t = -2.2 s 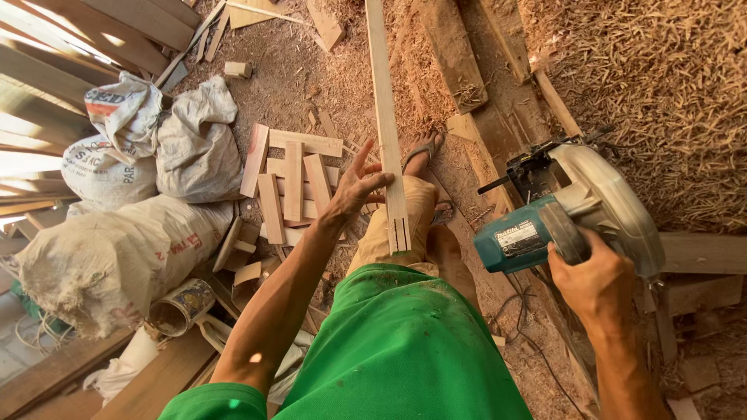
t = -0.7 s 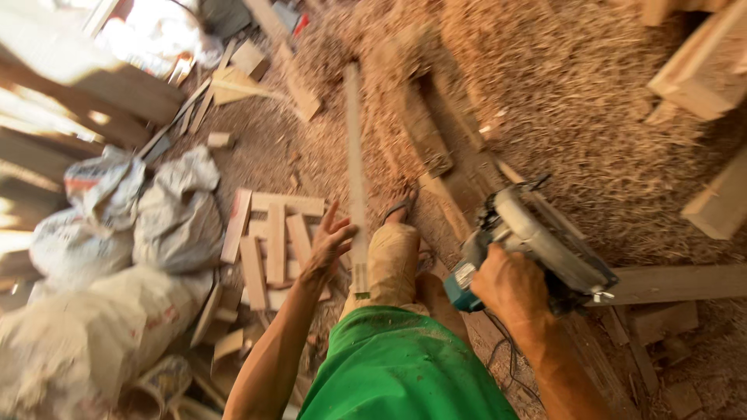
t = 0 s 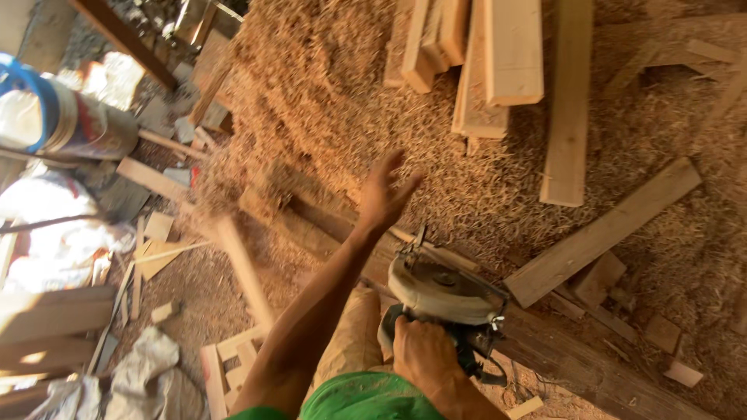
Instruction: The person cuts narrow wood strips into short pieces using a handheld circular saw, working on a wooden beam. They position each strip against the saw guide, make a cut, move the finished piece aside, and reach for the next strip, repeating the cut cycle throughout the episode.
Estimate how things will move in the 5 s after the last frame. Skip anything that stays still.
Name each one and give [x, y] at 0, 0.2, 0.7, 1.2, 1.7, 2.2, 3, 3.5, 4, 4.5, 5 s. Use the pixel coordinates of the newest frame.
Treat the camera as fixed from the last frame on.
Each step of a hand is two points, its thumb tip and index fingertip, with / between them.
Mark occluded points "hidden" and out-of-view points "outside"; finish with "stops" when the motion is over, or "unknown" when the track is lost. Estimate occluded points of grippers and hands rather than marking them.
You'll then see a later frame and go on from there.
teal and grey circular saw: [444, 306] [447, 306] [454, 306] [439, 310] [450, 312] [462, 319] [463, 391] [422, 397] [418, 390] [407, 381] [398, 378]
wide pale wood plank: [420, 44] [420, 44] [387, 108] [200, 365] [319, 366] [375, 317] [369, 300] [364, 295] stops
left hand: [420, 175]/[402, 150] [517, 78]/[484, 83] [326, 189]/[343, 185] outside [298, 409]/[306, 404] [372, 309]/[370, 322] [359, 292]/[347, 299] [360, 346]/[351, 351] [355, 345]/[348, 352] [339, 341]/[333, 344] [330, 340]/[327, 341]
right hand: [398, 343]/[408, 335] [401, 351]/[409, 340] [412, 335]/[418, 331] [426, 336]/[436, 321] [437, 339]/[446, 321] [447, 351]/[453, 329] outside/[470, 419] outside outside outside outside

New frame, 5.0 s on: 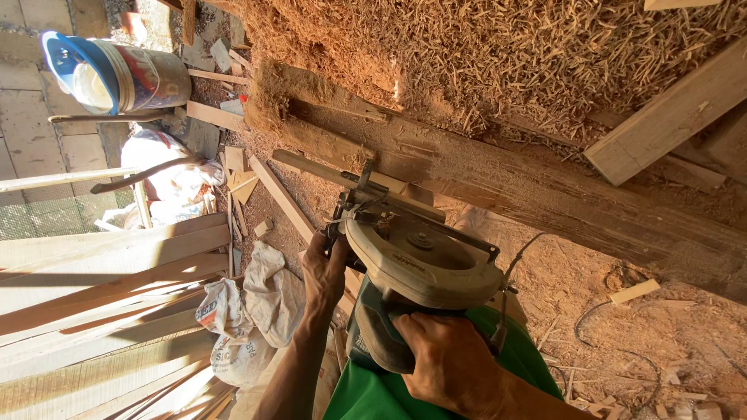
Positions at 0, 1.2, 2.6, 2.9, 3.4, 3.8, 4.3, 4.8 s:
teal and grey circular saw: [414, 274] [397, 262] [378, 250] [374, 248] [373, 250] [374, 253] [375, 246] [369, 242]
left hand: [342, 239]/[344, 240] [327, 230]/[330, 232] [313, 219]/[319, 222] [312, 217]/[317, 221] [310, 220]/[316, 225] [309, 222]/[311, 230] [309, 217]/[313, 222] [305, 216]/[310, 218]
right hand: [408, 368]/[400, 324] [392, 350]/[380, 311] [372, 337]/[361, 299] [371, 332]/[360, 298] [366, 335]/[358, 302] [362, 336]/[363, 312] [361, 334]/[361, 308] [354, 336]/[352, 300]

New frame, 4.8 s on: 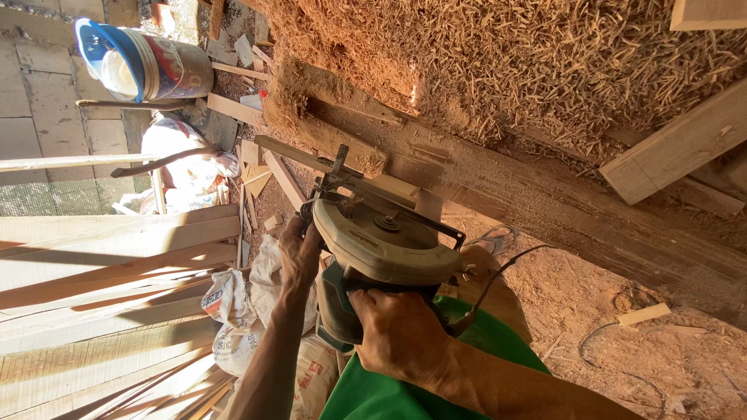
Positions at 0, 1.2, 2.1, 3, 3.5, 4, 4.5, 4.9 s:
teal and grey circular saw: [379, 251] [318, 225] [433, 300] [564, 337] [565, 335] [552, 321] [502, 310] [438, 300]
wide pale wood plank: [397, 189] [397, 189] [397, 189] [415, 255] [409, 222] [398, 211] [403, 199] [403, 199]
left hand: [317, 218]/[322, 221] [269, 194]/[274, 198] [329, 219]/[336, 199] [387, 289]/[400, 264] [387, 226]/[409, 214] [370, 213]/[388, 204] [367, 212]/[372, 181] [374, 251]/[366, 252]
right hand: [358, 345]/[358, 308] [293, 296]/[296, 278] [432, 371]/[433, 337] [550, 396]/[559, 373] [545, 394]/[555, 366] [535, 385]/[543, 353] [497, 378]/[501, 343] [430, 371]/[429, 332]

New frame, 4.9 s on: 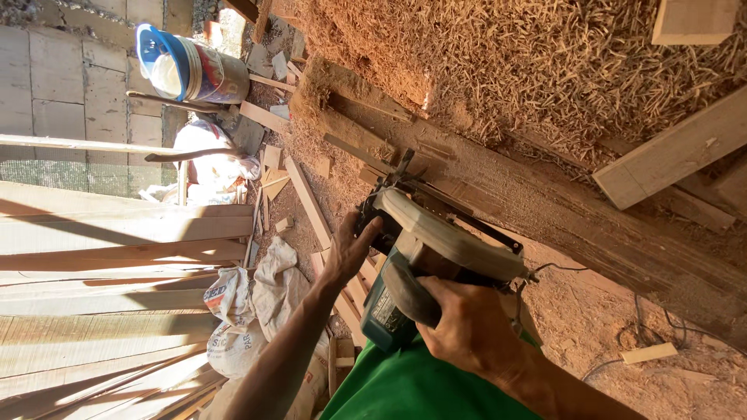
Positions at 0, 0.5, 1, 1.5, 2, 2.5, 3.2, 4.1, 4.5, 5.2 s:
teal and grey circular saw: [430, 254] [432, 250] [422, 251] [413, 247] [405, 243] [396, 241] [388, 236] [384, 235] [380, 235] [374, 233]
left hand: [376, 221]/[369, 227] [369, 221]/[367, 225] [358, 220]/[357, 228] [352, 218]/[355, 223] [346, 215]/[346, 225] [340, 212]/[342, 219] [333, 209]/[334, 218] [329, 206]/[331, 212] [326, 208]/[329, 214] [322, 206]/[324, 213]
right hand: [415, 319]/[418, 282] [411, 325]/[411, 288] [397, 334]/[396, 286] [395, 330]/[394, 294] [383, 328]/[385, 284] [380, 322]/[377, 277] [371, 314]/[369, 274] [365, 310]/[361, 272] [363, 309]/[358, 273] [355, 307]/[351, 271]

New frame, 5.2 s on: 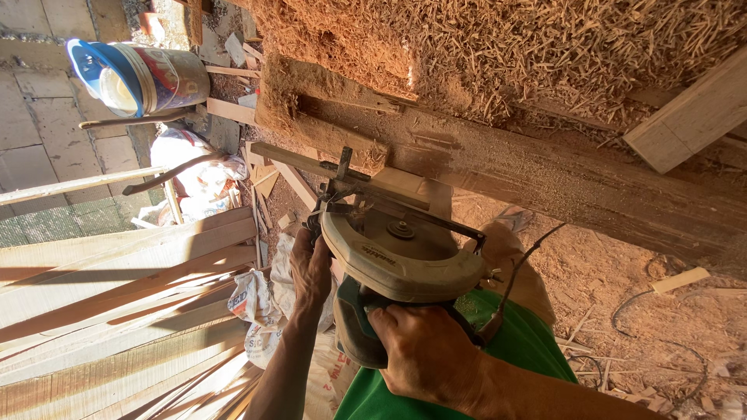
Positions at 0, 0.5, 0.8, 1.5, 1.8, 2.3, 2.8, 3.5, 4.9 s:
teal and grey circular saw: [392, 266] [385, 264] [374, 257] [315, 232] [262, 257] [383, 350] [710, 400] [655, 337] [495, 132]
wide pale wood plank: [403, 184] [403, 184] [403, 184] [403, 184] [403, 184] [403, 184] [409, 193] [431, 217] [281, 204]
left hand: [325, 232]/[328, 236] [319, 230]/[325, 229] [312, 227]/[317, 230] [263, 202]/[271, 204] [194, 240]/[202, 239] [305, 291]/[307, 273] [373, 187]/[385, 171] [455, 270]/[445, 255] [385, 304]/[327, 304]
right hand: [389, 359]/[375, 319] [382, 358]/[369, 317] [373, 350]/[359, 315] [305, 308]/[301, 289] [286, 351]/[265, 310] outside/[388, 389] outside/[690, 415] [652, 387]/[673, 363] [510, 175]/[517, 156]

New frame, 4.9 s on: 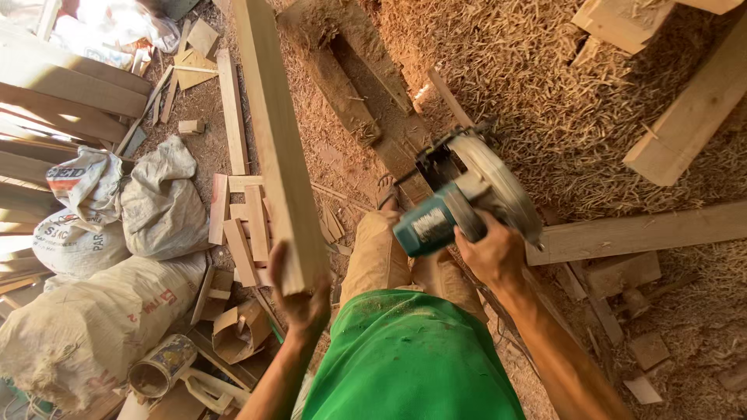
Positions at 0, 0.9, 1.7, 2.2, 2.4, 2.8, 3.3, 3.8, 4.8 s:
teal and grey circular saw: [467, 196] [463, 186] [482, 190] [474, 180] [475, 181] stops
wide pale wood plank: [278, 140] [359, 115] stops
left hand: [325, 271]/[280, 248] [481, 241]/[448, 221] [496, 208]/[496, 217] [489, 203]/[489, 211] [489, 203]/[488, 209] [490, 204]/[488, 210] [491, 211]/[488, 214] stops
right hand: [456, 227]/[466, 218] [531, 219]/[519, 238] [519, 221]/[517, 235] [524, 218]/[510, 222] [529, 210]/[516, 218] [511, 222]/[515, 223] [497, 221]/[499, 223] stops

